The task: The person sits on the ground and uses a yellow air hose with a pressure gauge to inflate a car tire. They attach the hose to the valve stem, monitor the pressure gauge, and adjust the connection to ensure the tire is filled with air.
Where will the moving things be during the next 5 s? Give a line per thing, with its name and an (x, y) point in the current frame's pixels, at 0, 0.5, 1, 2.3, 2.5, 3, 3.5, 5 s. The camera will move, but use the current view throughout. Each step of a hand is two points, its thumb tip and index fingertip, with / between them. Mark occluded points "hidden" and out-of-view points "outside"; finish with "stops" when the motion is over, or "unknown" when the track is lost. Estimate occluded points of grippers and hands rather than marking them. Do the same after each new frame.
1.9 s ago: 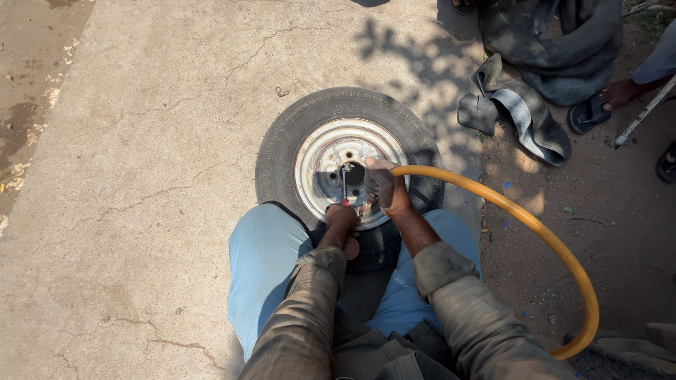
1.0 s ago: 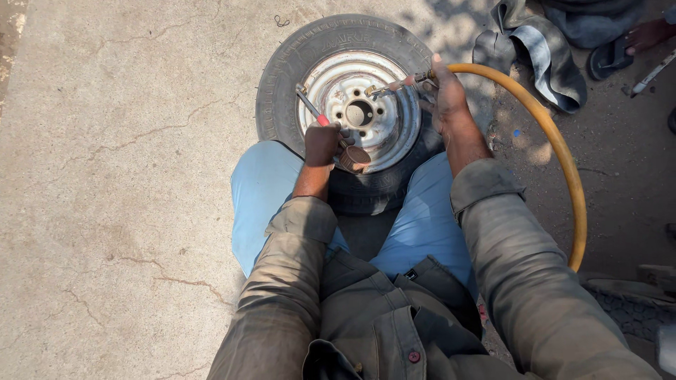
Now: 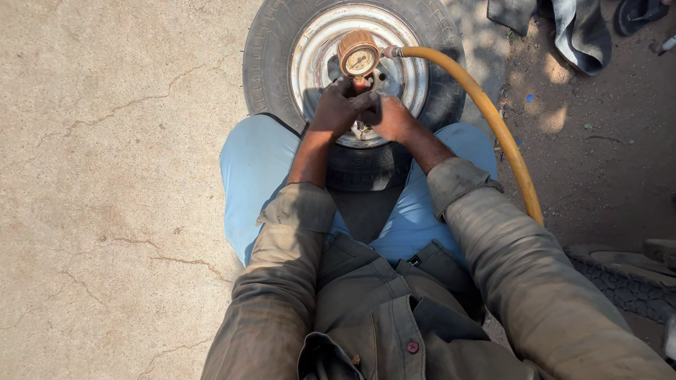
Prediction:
yellow air hose: (488, 109) (488, 109) (488, 109) (645, 108) (629, 120) (627, 115) (627, 103) (609, 149)
dial tire pressure gauge: (359, 61) (354, 70) (361, 68) (336, 86) (346, 95) (352, 104) stops
left hand: (369, 96)/(366, 92) (373, 83)/(366, 88) (375, 83)/(368, 85) (353, 95)/(352, 112) (361, 104)/(359, 120) (363, 123)/(361, 129) (365, 122)/(352, 132) (363, 121)/(355, 133)
right hand: (357, 116)/(362, 110) (365, 122)/(359, 110) (356, 121)/(357, 116) (449, 35)/(441, 70) (438, 43)/(430, 79) (426, 52)/(423, 87) (423, 55)/(422, 83) (404, 64)/(405, 93)

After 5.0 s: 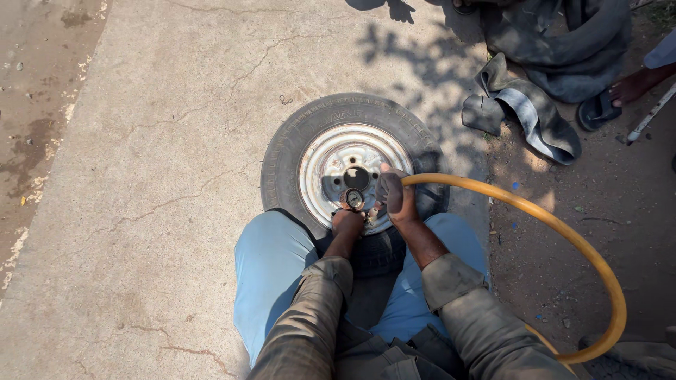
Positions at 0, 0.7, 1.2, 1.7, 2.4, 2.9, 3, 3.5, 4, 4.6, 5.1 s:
yellow air hose: (565, 231) (554, 244) (553, 235) stops
left hand: (364, 212)/(357, 223) (365, 220)/(354, 228) (364, 221)/(362, 232) (364, 223)/(355, 228) (363, 222)/(363, 233) (362, 222)/(362, 232) (362, 222)/(362, 232) (360, 224)/(361, 234) (361, 222)/(361, 232) (363, 227)/(359, 233) (361, 221)/(360, 232)
right hand: (387, 169)/(390, 190) (383, 180)/(386, 200) stops

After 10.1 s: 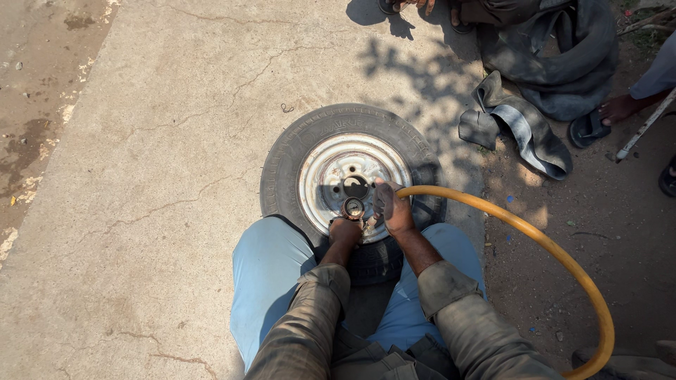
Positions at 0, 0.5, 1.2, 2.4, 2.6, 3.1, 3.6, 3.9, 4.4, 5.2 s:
yellow air hose: (550, 243) (550, 243) (550, 245) (549, 247) (549, 247) (549, 248) (549, 249) (549, 249) (550, 250) (541, 231)
dial tire pressure gauge: (353, 209) (352, 209) (352, 209) (352, 210) (352, 209) (351, 211) (352, 211) (352, 211) (352, 211) (331, 164)
left hand: (360, 223)/(359, 234) (359, 223)/(360, 233) (358, 224)/(359, 234) (360, 224)/(358, 234) (360, 224)/(359, 233) (359, 225)/(359, 236) (359, 225)/(359, 235) (359, 226)/(360, 236) (358, 225)/(356, 233) (346, 183)/(353, 179)
right hand: (381, 181)/(383, 200) (381, 181)/(383, 201) (380, 180)/(382, 200) (381, 182)/(382, 202) (381, 182)/(382, 201) (380, 182)/(382, 202) (380, 183)/(382, 202) (380, 183)/(382, 203) (381, 183)/(382, 202) (381, 172)/(383, 186)

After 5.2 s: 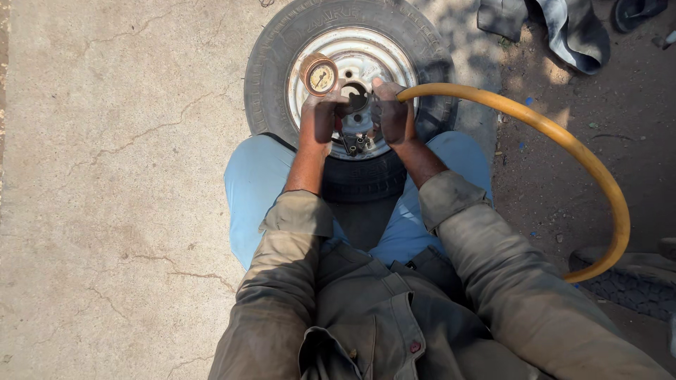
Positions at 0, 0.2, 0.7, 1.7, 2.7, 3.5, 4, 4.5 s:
yellow air hose: (567, 140) (568, 141) (565, 135) (566, 145) (588, 157) (599, 132) (585, 114) (583, 104)
dial tire pressure gauge: (320, 78) (314, 79) (314, 90) (304, 88) (311, 87) (333, 89) (338, 86) (340, 83)
left hand: (339, 101)/(347, 95) (335, 89)/(335, 75) (338, 85)/(340, 99) (330, 82)/(336, 85) (335, 81)/(344, 85) (356, 91)/(356, 94) stops
right hand: (379, 83)/(382, 100) (379, 83)/(379, 95) (373, 79)/(376, 101) (365, 83)/(366, 105) (406, 75)/(403, 100) (393, 62)/(392, 87) (366, 81)/(366, 92) (365, 65)/(366, 84)

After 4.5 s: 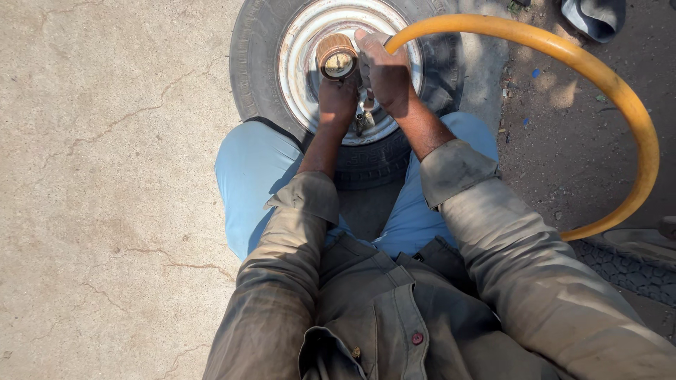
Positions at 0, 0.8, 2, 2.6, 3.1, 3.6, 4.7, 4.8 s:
yellow air hose: (602, 77) (585, 111) (581, 111) (581, 117) (559, 118) (556, 118) (562, 114) (564, 115)
dial tire pressure gauge: (338, 62) (321, 69) (360, 99) (363, 109) (361, 107) (364, 107) (364, 97) (363, 99)
left hand: (354, 73)/(355, 70) (341, 85)/(342, 89) (374, 119)/(370, 121) (372, 119)/(362, 121) (370, 115)/(363, 123) (375, 117)/(360, 122) (368, 109)/(359, 114) (368, 109)/(358, 114)
right hand: (365, 42)/(366, 63) (379, 47)/(377, 66) (362, 63)/(369, 89) (361, 65)/(372, 91) (354, 72)/(362, 92) (373, 148)/(364, 137) (435, 232)/(380, 200) (404, 177)/(387, 156)

